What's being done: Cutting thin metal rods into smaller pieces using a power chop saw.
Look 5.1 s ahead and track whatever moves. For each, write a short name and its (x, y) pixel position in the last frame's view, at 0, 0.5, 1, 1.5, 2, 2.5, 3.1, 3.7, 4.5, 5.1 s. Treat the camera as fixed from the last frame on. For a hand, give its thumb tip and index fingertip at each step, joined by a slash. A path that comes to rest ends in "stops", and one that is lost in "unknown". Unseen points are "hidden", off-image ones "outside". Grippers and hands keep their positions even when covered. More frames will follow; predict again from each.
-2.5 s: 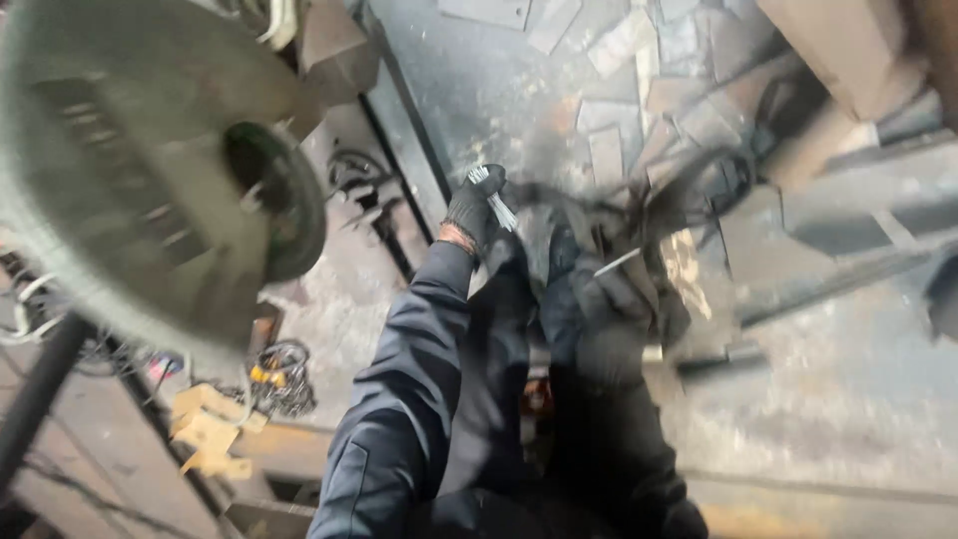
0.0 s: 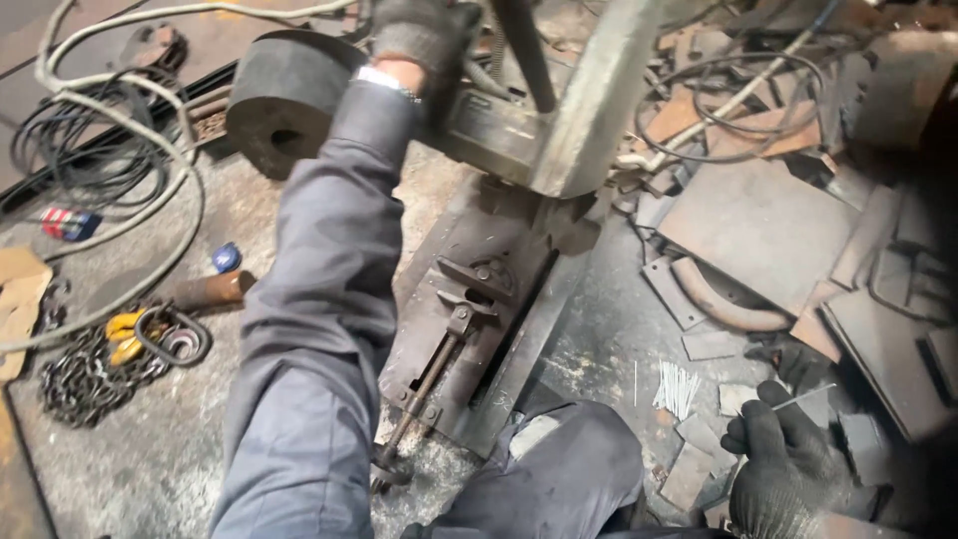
thin metal rod: (802, 397) (721, 362) (652, 333) (590, 307) (594, 287) (584, 266) (583, 264) (579, 262) (576, 257) (580, 254)
right hand: (760, 412)/(757, 404) (757, 358)/(754, 352) (713, 363)/(723, 346) (590, 342)/(592, 332) (592, 331)/(591, 322) (579, 305)/(578, 303) (573, 304)/(575, 309) (574, 302)/(579, 304) stops

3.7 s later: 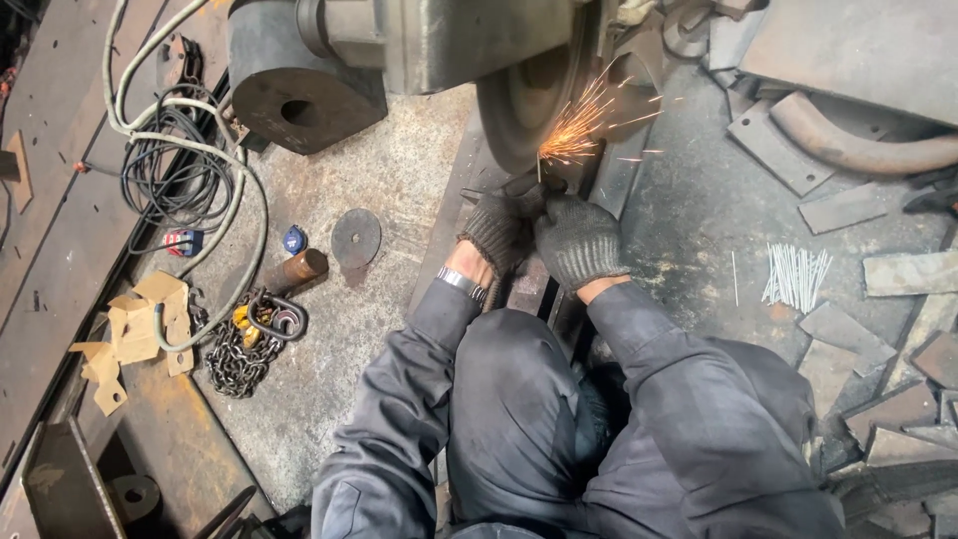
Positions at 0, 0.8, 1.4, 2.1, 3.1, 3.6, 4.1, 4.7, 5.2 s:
left hand: (538, 201)/(556, 181) (542, 185)/(544, 173) (543, 179)/(543, 170) (541, 179)/(535, 172) (537, 181)/(528, 168) (540, 182)/(550, 171) (522, 179)/(524, 163) (537, 181)/(537, 172) (536, 183)/(529, 173)

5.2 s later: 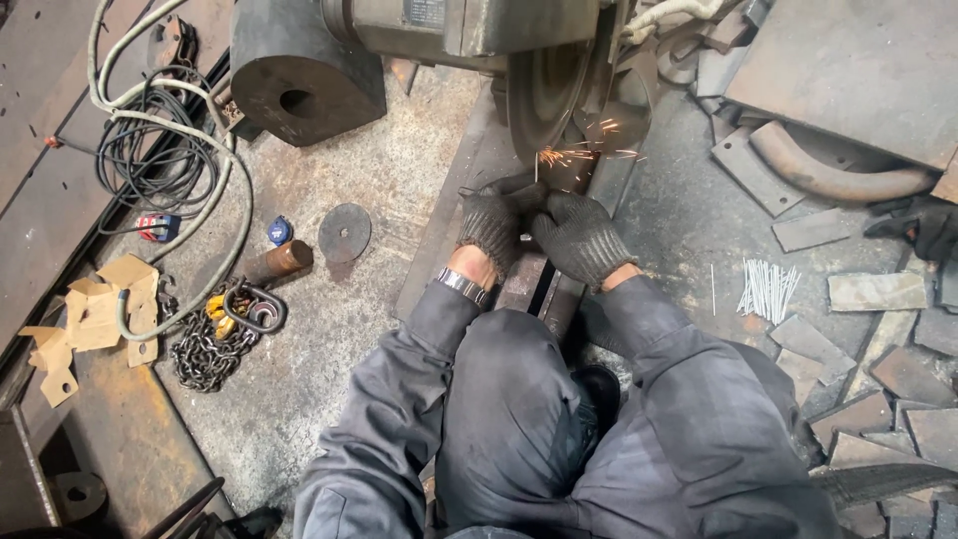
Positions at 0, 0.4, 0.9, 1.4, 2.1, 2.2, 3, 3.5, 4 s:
thin metal rod: (537, 168) (527, 197) (553, 230) (567, 182) (566, 165) (568, 166) (560, 164) (553, 166) (548, 168)
left hand: (549, 188)/(541, 180) (531, 213)/(528, 200) (546, 206)/(556, 215) (571, 200)/(576, 192) (572, 189)/(575, 179) (568, 192)/(577, 184) (567, 184)/(565, 178) (561, 182)/(554, 173) (561, 186)/(549, 175)
right hand: (536, 221)/(548, 226) (545, 234)/(555, 218) (584, 234)/(590, 226) (575, 226)/(577, 224) (564, 210)/(568, 215) (563, 210)/(567, 220) (561, 209)/(565, 213) (554, 209)/(558, 217) (551, 208)/(561, 216)

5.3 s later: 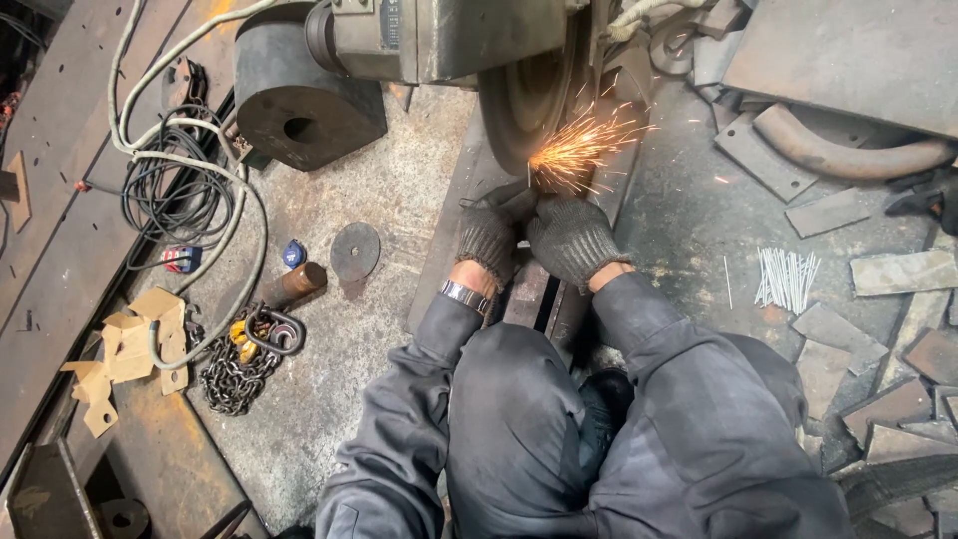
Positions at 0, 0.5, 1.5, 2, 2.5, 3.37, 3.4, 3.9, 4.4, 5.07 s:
thin metal rod: (528, 175) (534, 169) (523, 176) (530, 171) (528, 174) (528, 170) (529, 170) (530, 174) (524, 195) (744, 245)
left hand: (540, 190)/(533, 184) (529, 184)/(534, 180) (539, 189)/(529, 183) (535, 188)/(531, 185) (535, 187)/(534, 179) (531, 186)/(532, 180) (532, 185)/(534, 180) (531, 185)/(532, 180) (526, 201)/(527, 188) (531, 405)/(520, 401)
right hand: (534, 218)/(547, 225) (535, 216)/(549, 219) (533, 217)/(548, 226) (528, 212)/(546, 221) (536, 218)/(548, 225) (529, 214)/(544, 217) (529, 213)/(544, 216) (533, 213)/(547, 221) (533, 219)/(552, 230) (719, 274)/(735, 276)

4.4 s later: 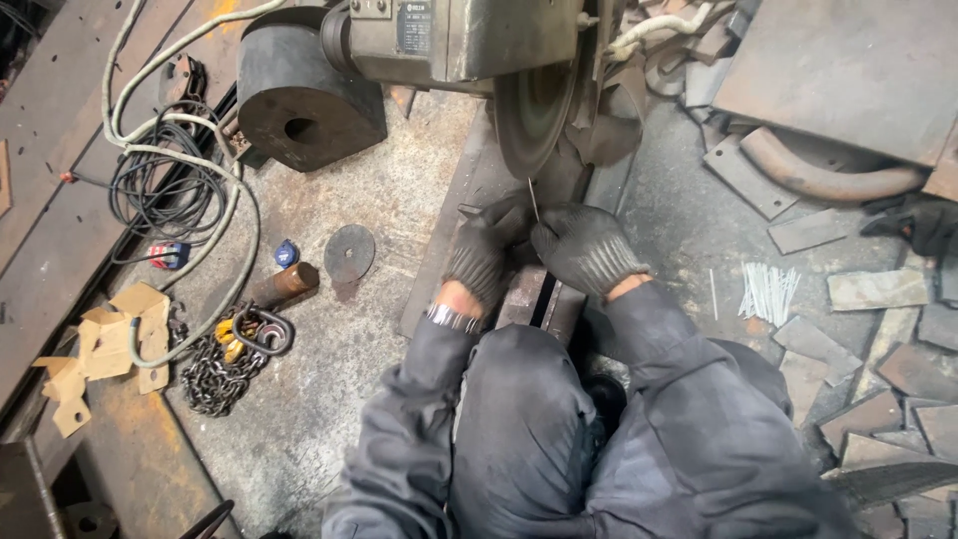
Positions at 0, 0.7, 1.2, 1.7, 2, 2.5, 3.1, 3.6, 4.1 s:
thin metal rod: (533, 199) (731, 259) (674, 247) (656, 264) stops
thin metal rod: (713, 293) (713, 293) (713, 293) (697, 273) (724, 259) (618, 222) (573, 225) (559, 191) (544, 184)
left hand: (533, 207)/(532, 196) (536, 396)/(527, 390) unknown
right hand: (536, 226)/(553, 238) (705, 288)/(719, 291) (657, 274)/(667, 276) (707, 292)/(719, 280) (724, 281)/(733, 265) (617, 267)/(613, 254) (572, 254)/(580, 241) (567, 234)/(565, 229) (550, 226)/(548, 229)

